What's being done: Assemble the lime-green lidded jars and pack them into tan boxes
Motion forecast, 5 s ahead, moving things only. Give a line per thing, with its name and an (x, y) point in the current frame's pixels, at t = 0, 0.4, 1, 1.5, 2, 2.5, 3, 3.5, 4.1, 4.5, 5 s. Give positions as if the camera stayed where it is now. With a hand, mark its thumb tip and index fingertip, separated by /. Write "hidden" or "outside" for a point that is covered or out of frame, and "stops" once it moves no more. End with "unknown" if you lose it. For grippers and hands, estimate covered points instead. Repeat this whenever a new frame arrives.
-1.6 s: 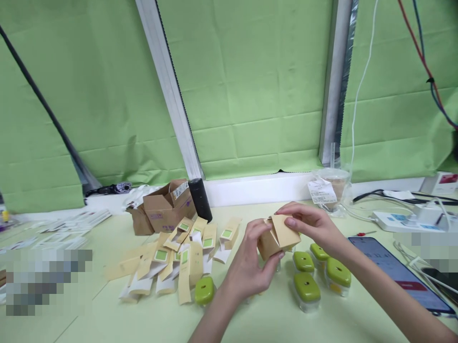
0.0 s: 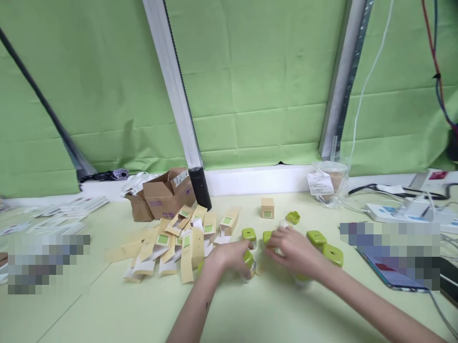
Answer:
lime-green jar lid: (248, 258) (252, 262) (256, 232) (281, 213) (287, 207) (283, 210) (285, 209) (284, 221) (282, 215) (246, 193) (246, 192)
clear jar base: (248, 271) (252, 278) (256, 285) stops
small yellow loop: (259, 271) hidden hidden hidden hidden hidden hidden (284, 221) (260, 204) (247, 195) (245, 195)
left hand: (250, 280)/(253, 252) (258, 286)/(255, 267) (255, 227)/(260, 224) (272, 208)/(282, 210) (279, 210)/(288, 211) (281, 212)/(285, 212) (279, 213)/(279, 213) (278, 227)/(272, 224) (270, 210)/(271, 209) (246, 193)/(249, 188) (241, 191)/(251, 195)
right hand: (269, 250)/(269, 254) (274, 276)/(267, 278) (291, 291)/(284, 293) (284, 213)/(278, 208) (289, 212)/(282, 213) (285, 214)/(281, 221) (288, 214)/(289, 210) (282, 241)/(275, 202) (276, 228)/(274, 204) (270, 250)/(264, 239) (265, 289)/(258, 281)

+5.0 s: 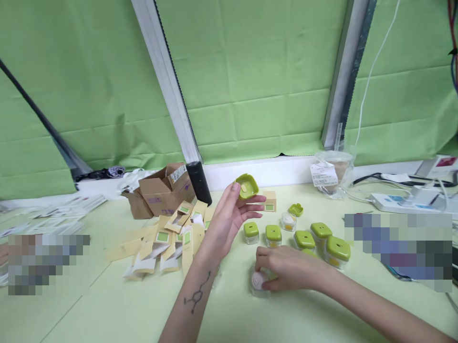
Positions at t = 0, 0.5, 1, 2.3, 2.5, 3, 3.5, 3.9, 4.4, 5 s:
lime-green jar lid: (247, 187) (255, 189) (253, 191) (267, 204) (268, 205) (271, 225) (268, 218) (269, 219) (267, 216) (290, 214)
pale pink egg-shaped insert: (258, 280) (260, 276) (291, 209) (278, 213) (278, 214) (270, 219) (268, 220) (269, 220) (267, 216) (289, 216)
small yellow loop: (246, 190) (255, 192) hidden hidden hidden hidden hidden hidden hidden hidden
left hand: (241, 186)/(252, 190) (248, 188)/(258, 194) (253, 189)/(252, 181) (277, 204)/(278, 202) (277, 203)/(279, 203) (275, 202)/(276, 213) (284, 214)/(285, 213) (284, 217)/(285, 212) (288, 210)/(276, 214) (284, 214)/(287, 206)
right hand: (270, 286)/(262, 277) (269, 293)/(258, 268) (293, 218)/(292, 205) (275, 220)/(284, 214) (274, 219)/(285, 217) (281, 224)/(273, 212) (289, 228)/(290, 227) (292, 231)/(288, 229) (286, 232)/(282, 223) (293, 227)/(278, 208)

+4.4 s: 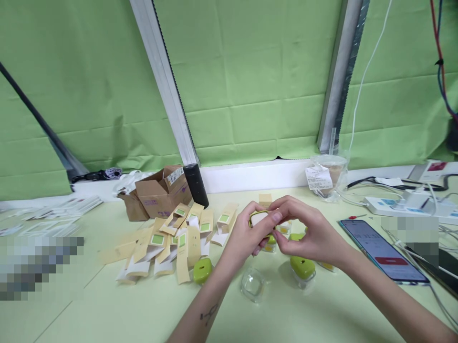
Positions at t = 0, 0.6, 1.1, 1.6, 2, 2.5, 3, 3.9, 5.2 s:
lime-green jar lid: (259, 219) (280, 217) (277, 222) (275, 223) (270, 214) (267, 212) (265, 213) (276, 210) (282, 230)
clear jar base: (252, 285) (252, 285) (252, 285) (252, 285) (252, 285) (252, 285) (252, 285) (252, 285) (271, 259)
pale pink egg-shaped insert: (259, 219) (280, 219) (282, 227) (280, 230) (275, 218) (270, 218) (268, 217) (281, 221) (279, 240)
left hand: (279, 213)/(268, 217) (275, 217)/(278, 209) (292, 247)/(276, 213) (284, 247)/(276, 215) (294, 235)/(277, 197) (284, 225)/(271, 202) (278, 213)/(273, 214) (287, 231)/(281, 203) (276, 285)/(268, 247)
right hand: (277, 235)/(273, 226) (284, 230)/(269, 211) (294, 237)/(271, 218) (293, 235)/(269, 228) (285, 232)/(273, 205) (285, 222)/(274, 201) (286, 220)/(273, 213) (287, 227)/(277, 210) (288, 239)/(273, 220)

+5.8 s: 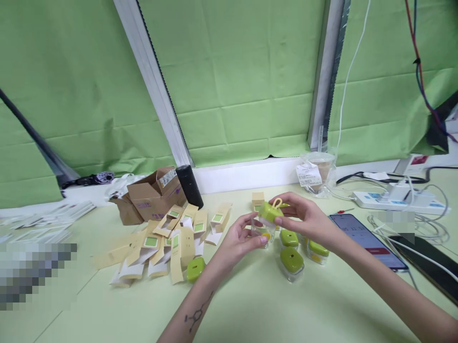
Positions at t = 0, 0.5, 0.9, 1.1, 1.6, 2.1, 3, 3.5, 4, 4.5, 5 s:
lime-green jar lid: (271, 212) (267, 216) (270, 215) (266, 220) (281, 191) (274, 198) (287, 185) (294, 178) hidden hidden hidden
clear jar base: (262, 230) (262, 231) (264, 231) (262, 233) (278, 199) (273, 207) hidden hidden hidden hidden hidden
pale pink egg-shaped insert: (268, 222) (264, 226) (267, 227) (264, 230) (277, 197) (270, 206) hidden hidden hidden hidden hidden
small yellow loop: (277, 203) (272, 206) (276, 204) (267, 213) (286, 183) (278, 191) (298, 181) (305, 178) hidden hidden hidden
tan box with green label: (219, 219) (219, 219) (219, 219) (219, 219) (223, 213) (228, 201) (265, 208) (268, 209) (273, 212) (266, 225) (260, 217)
left hand: (268, 238)/(261, 216) (267, 238)/(262, 223) (271, 239)/(261, 222) (269, 237)/(261, 222) (228, 224)/(224, 216) (232, 209)/(223, 200) (265, 227)/(254, 201) (267, 227)/(257, 202) (270, 232)/(264, 203) (282, 235)/(260, 211) (254, 210)/(251, 203)
right hand: (275, 218)/(273, 206) (272, 222)/(272, 211) (274, 221)/(273, 210) (270, 231)/(269, 219) (280, 197)/(281, 193) (276, 208)/(275, 197) (291, 190)/(291, 187) (302, 180)/(299, 182) (291, 204)/(288, 199) (274, 207)/(276, 217) (274, 225)/(266, 197)

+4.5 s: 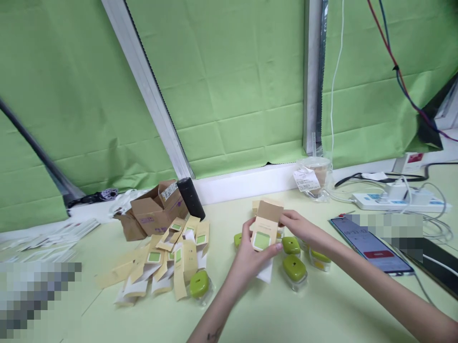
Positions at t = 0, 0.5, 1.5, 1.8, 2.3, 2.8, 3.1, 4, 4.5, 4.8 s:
tan box with green label: (265, 234) (257, 228) (248, 225) (251, 223) (260, 228) (260, 226) (265, 231) (272, 236) (283, 194) (286, 195)
left hand: (281, 244)/(259, 220) (252, 220)/(250, 213) (246, 218)/(241, 206) (250, 220)/(242, 207) (266, 239)/(246, 205) (264, 245)/(258, 217) (265, 249)/(267, 228) (269, 255)/(276, 229) (252, 234)/(241, 211) (233, 253)/(232, 243)
right hand: (271, 216)/(274, 226) (272, 235)/(264, 206) (262, 244)/(261, 239) (262, 238)/(265, 227) (269, 256)/(273, 194) (290, 221)/(283, 215) (285, 218)/(278, 206) (276, 217)/(272, 217) (287, 203)/(287, 184) (284, 195)/(287, 185)

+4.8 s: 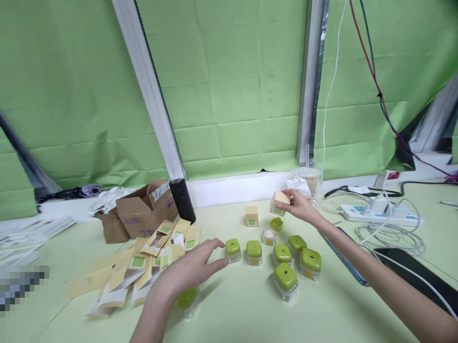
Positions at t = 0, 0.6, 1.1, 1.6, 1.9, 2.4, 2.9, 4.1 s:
tan box with green label: (280, 203) (263, 217) stops
tan box with green label: (192, 241) (192, 241) (191, 241) (226, 228) (250, 237) (261, 263) (258, 313) (242, 288)
flat tan box with green label: (170, 259) (167, 279) (164, 293) (172, 282) stops
lime-green jar lid: (286, 276) (286, 276) (286, 276) (286, 276) (286, 276) (288, 280) (293, 284) (308, 283)
clear jar base: (286, 292) (286, 292) (286, 292) (286, 292) (286, 292) (289, 297) (291, 306) (290, 301)
left hand: (227, 260)/(226, 249) (217, 265)/(212, 260) (185, 256)/(183, 257) (228, 231)/(209, 217) (251, 233)/(239, 218) (264, 262)/(252, 250) (261, 298)/(245, 265) (304, 319)/(289, 281)
right hand: (278, 203)/(281, 193) (260, 214)/(258, 206) (191, 249)/(194, 241) (243, 237)/(238, 224) (283, 256)/(274, 241) (291, 296)/(279, 273) (293, 300)/(285, 272) (302, 287)/(297, 291)

